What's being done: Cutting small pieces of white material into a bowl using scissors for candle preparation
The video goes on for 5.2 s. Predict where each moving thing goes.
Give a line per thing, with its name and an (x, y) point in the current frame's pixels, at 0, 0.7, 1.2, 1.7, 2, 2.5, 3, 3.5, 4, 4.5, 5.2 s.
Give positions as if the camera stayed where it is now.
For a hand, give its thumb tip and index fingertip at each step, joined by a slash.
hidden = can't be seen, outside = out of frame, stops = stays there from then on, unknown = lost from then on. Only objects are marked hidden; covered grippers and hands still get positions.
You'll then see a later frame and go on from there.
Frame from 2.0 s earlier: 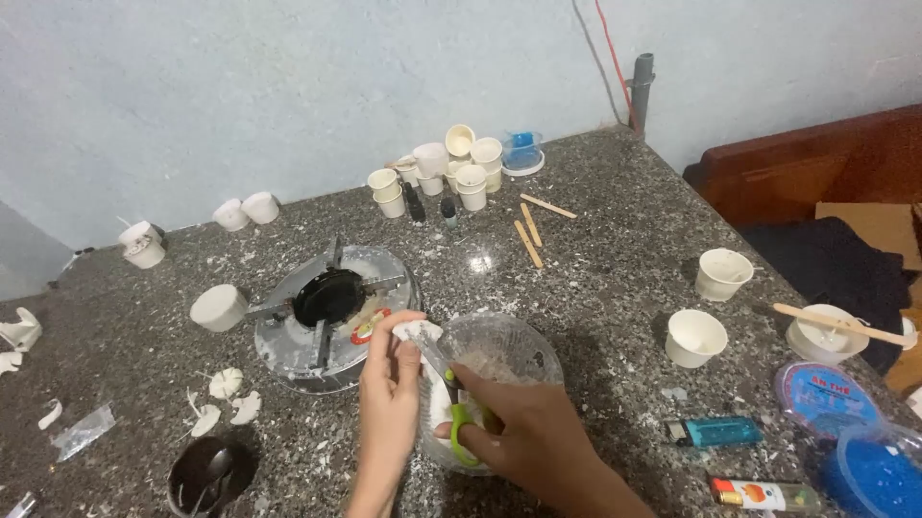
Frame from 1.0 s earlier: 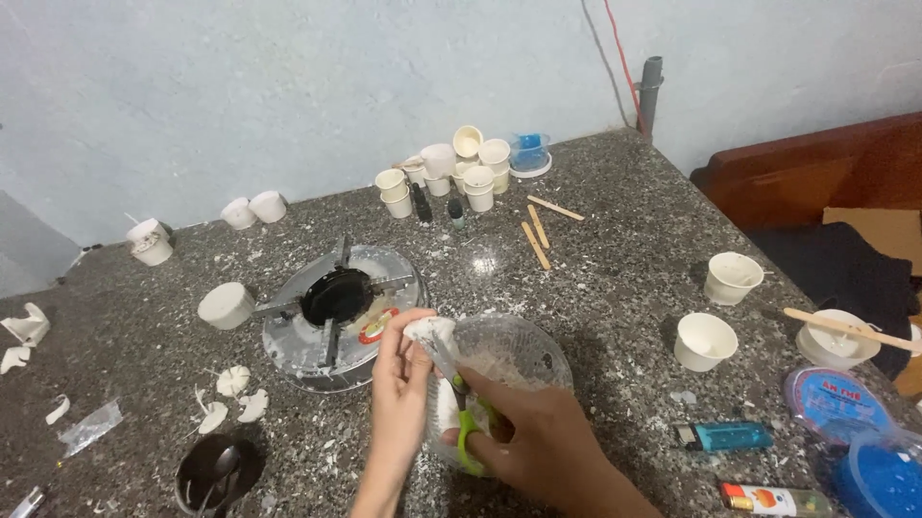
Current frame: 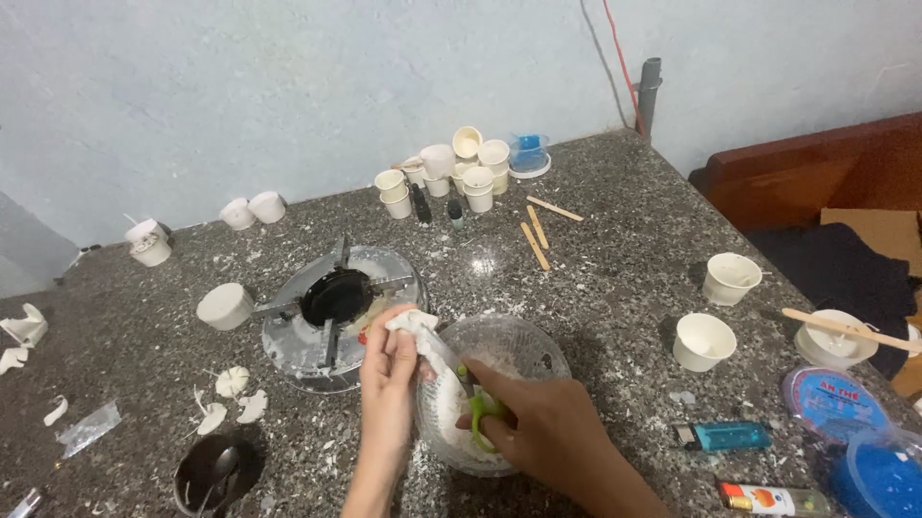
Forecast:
green-handled scissors: (465, 384) (466, 389) (461, 404) (462, 402) (461, 399) (474, 391) (468, 392) (475, 384) (491, 392) (479, 388) (469, 392)
left hand: (412, 335)/(417, 310) (401, 333)/(431, 309) (411, 337)/(439, 317) (413, 340)/(439, 312) (412, 342)/(433, 319) (401, 336)/(434, 309) (397, 333)/(418, 300) (411, 335)/(422, 308) (400, 345)/(433, 320) (418, 338)/(436, 310) (408, 334)/(422, 300)
right hand: (485, 417)/(468, 360) (470, 426)/(466, 364) (461, 442)/(460, 376) (448, 446)/(448, 384) (450, 448)/(447, 390) (469, 416)/(442, 392) (474, 432)/(462, 364) (499, 414)/(474, 362) (495, 393)/(465, 412) (489, 415)/(478, 369) (472, 429)/(466, 371)

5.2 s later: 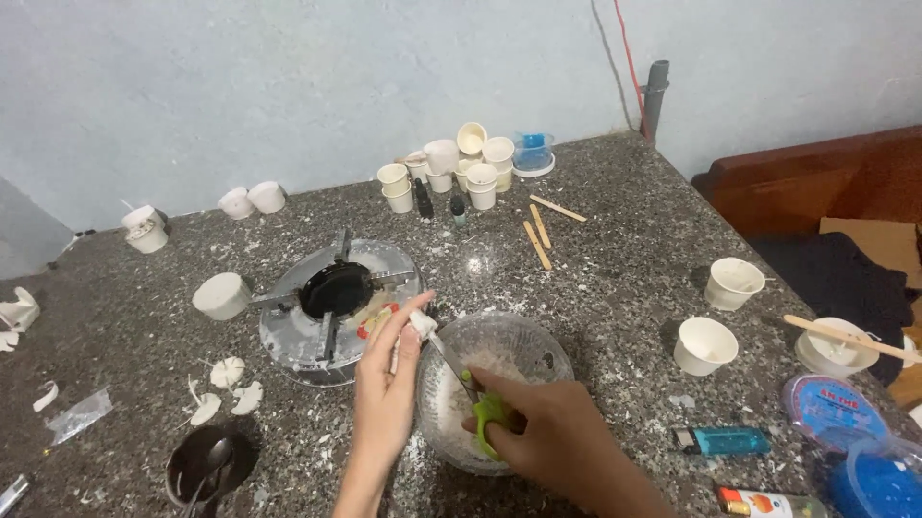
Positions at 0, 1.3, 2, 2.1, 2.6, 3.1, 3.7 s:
green-handled scissors: (471, 388) (468, 385) (475, 387) (475, 384) (479, 384) (477, 388) (515, 324)
chunk of white wax: (422, 325) (416, 324) (424, 333) (423, 331) (421, 328) (426, 331) (496, 338)
left hand: (412, 328)/(427, 294) (410, 327)/(433, 302) (416, 331)/(449, 320) (411, 329)/(448, 321) (412, 329)/(444, 311) (417, 333)/(449, 313) (492, 361)/(499, 328)
right hand: (473, 425)/(469, 367) (484, 419)/(469, 362) (486, 418)/(474, 365) (489, 413)/(473, 365) (492, 414)/(477, 365) (493, 420)/(476, 366) (506, 361)/(500, 319)

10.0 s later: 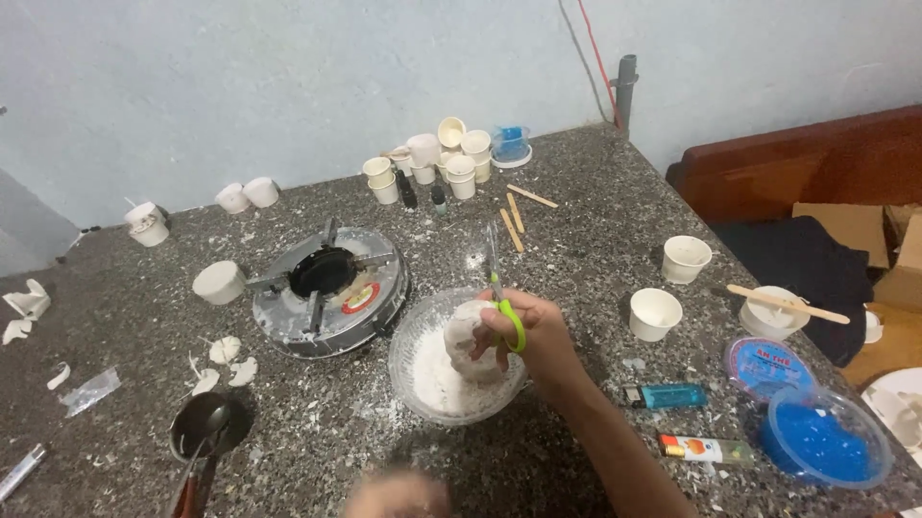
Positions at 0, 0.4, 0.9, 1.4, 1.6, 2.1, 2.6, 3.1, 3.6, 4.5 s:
green-handled scissors: (500, 294) (507, 289) (489, 304) (471, 317) (473, 314) (475, 318) (466, 317) (468, 320) (463, 324) (465, 334)
chunk of white wax: (465, 328) (475, 309) (417, 288) (414, 292) (409, 290) (395, 290) (404, 295) (399, 301) (406, 307) (415, 307)
left hand: (455, 506)/(456, 502) (432, 325)/(465, 304) (416, 300)/(425, 286) (407, 296)/(409, 277) (400, 292)/(421, 299) (390, 291)/(403, 287) (392, 294)/(410, 279) (388, 295)/(410, 281) (391, 292)/(421, 285) (429, 311)/(425, 262)
right hand: (481, 315)/(470, 313) (484, 306)/(482, 299) (479, 330)/(486, 291) (474, 343)/(472, 300) (487, 338)/(470, 298) (489, 346)/(479, 304) (482, 341)/(469, 307) (470, 346)/(470, 313) (469, 346)/(463, 322) (471, 362)/(460, 317)

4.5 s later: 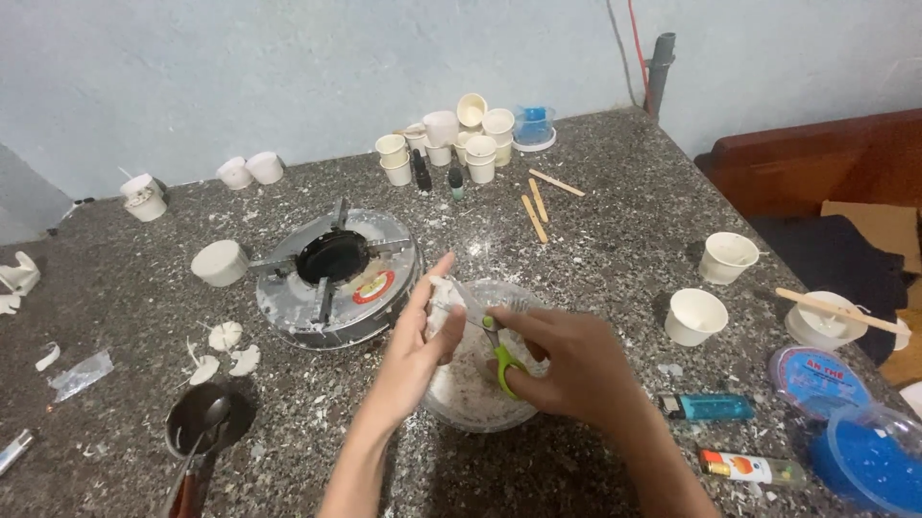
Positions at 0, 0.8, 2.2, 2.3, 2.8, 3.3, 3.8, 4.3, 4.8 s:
green-handled scissors: (493, 334) (487, 337) (477, 353) (481, 351) (483, 344) (480, 341) (484, 346) (486, 339) (491, 338)
chunk of white wax: (442, 304) (441, 310) (430, 319) (435, 319) (438, 317) (428, 309) (445, 310) (435, 311) (427, 308)
left hand: (463, 311)/(451, 251) (458, 305)/(465, 290) (459, 332)/(458, 275) (463, 336)/(461, 276) (460, 314)/(470, 316) (457, 303)/(457, 300) (472, 318)/(463, 276) (473, 312)/(469, 287) (456, 299)/(453, 265)
right hand: (499, 364)/(488, 314) (494, 366)/(482, 319) (477, 388)/(470, 325) (481, 380)/(473, 322) (492, 374)/(482, 319) (485, 369)/(479, 323) (486, 375)/(479, 319) (498, 359)/(484, 319) (505, 351)/(484, 325)

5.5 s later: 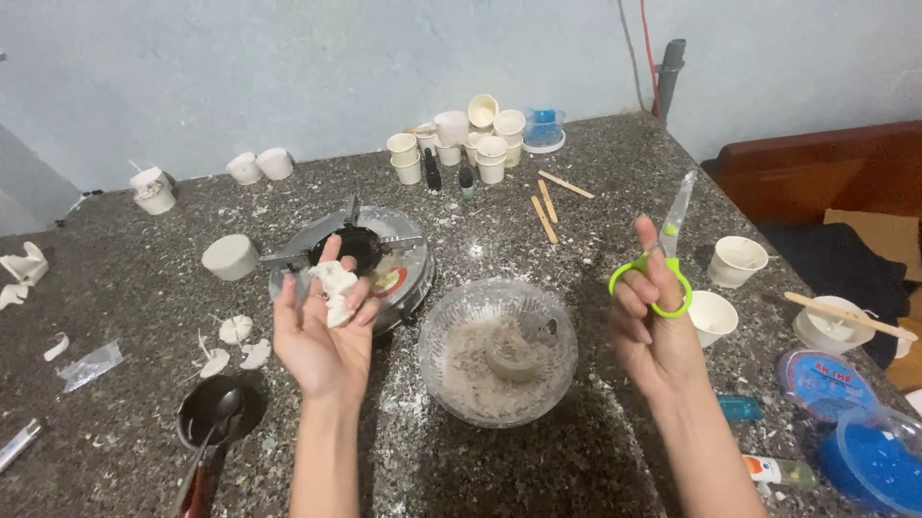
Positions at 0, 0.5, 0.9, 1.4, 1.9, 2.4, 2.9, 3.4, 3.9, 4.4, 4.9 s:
green-handled scissors: (664, 248) (606, 256) (514, 294) (514, 303) (510, 304) (496, 308) (496, 309) (498, 307) (499, 313) (506, 310) (506, 306)
chunk of white wax: (336, 289) (419, 306) (457, 292) (463, 286) (457, 292) (445, 293) (437, 295) (436, 293) (446, 299) stops
left hand: (289, 279)/(335, 238) (407, 280)/(419, 258) (460, 286)/(469, 259) (486, 295)/(452, 257) (485, 298)/(488, 266) (465, 295)/(433, 253) (463, 292)/(454, 262) (469, 288)/(457, 291) (410, 265)/(476, 256) (476, 299)/(455, 257) (469, 295)/(476, 267)
right hand: (649, 252)/(639, 221) (583, 276)/(592, 226) (532, 336)/(531, 296) (522, 342)/(540, 317) (519, 342)/(542, 321) (506, 347)/(532, 330) (512, 331)/(527, 322) (515, 331)/(524, 314) (511, 350)/(524, 318) (521, 345)/(535, 324) (527, 343)/(528, 310)

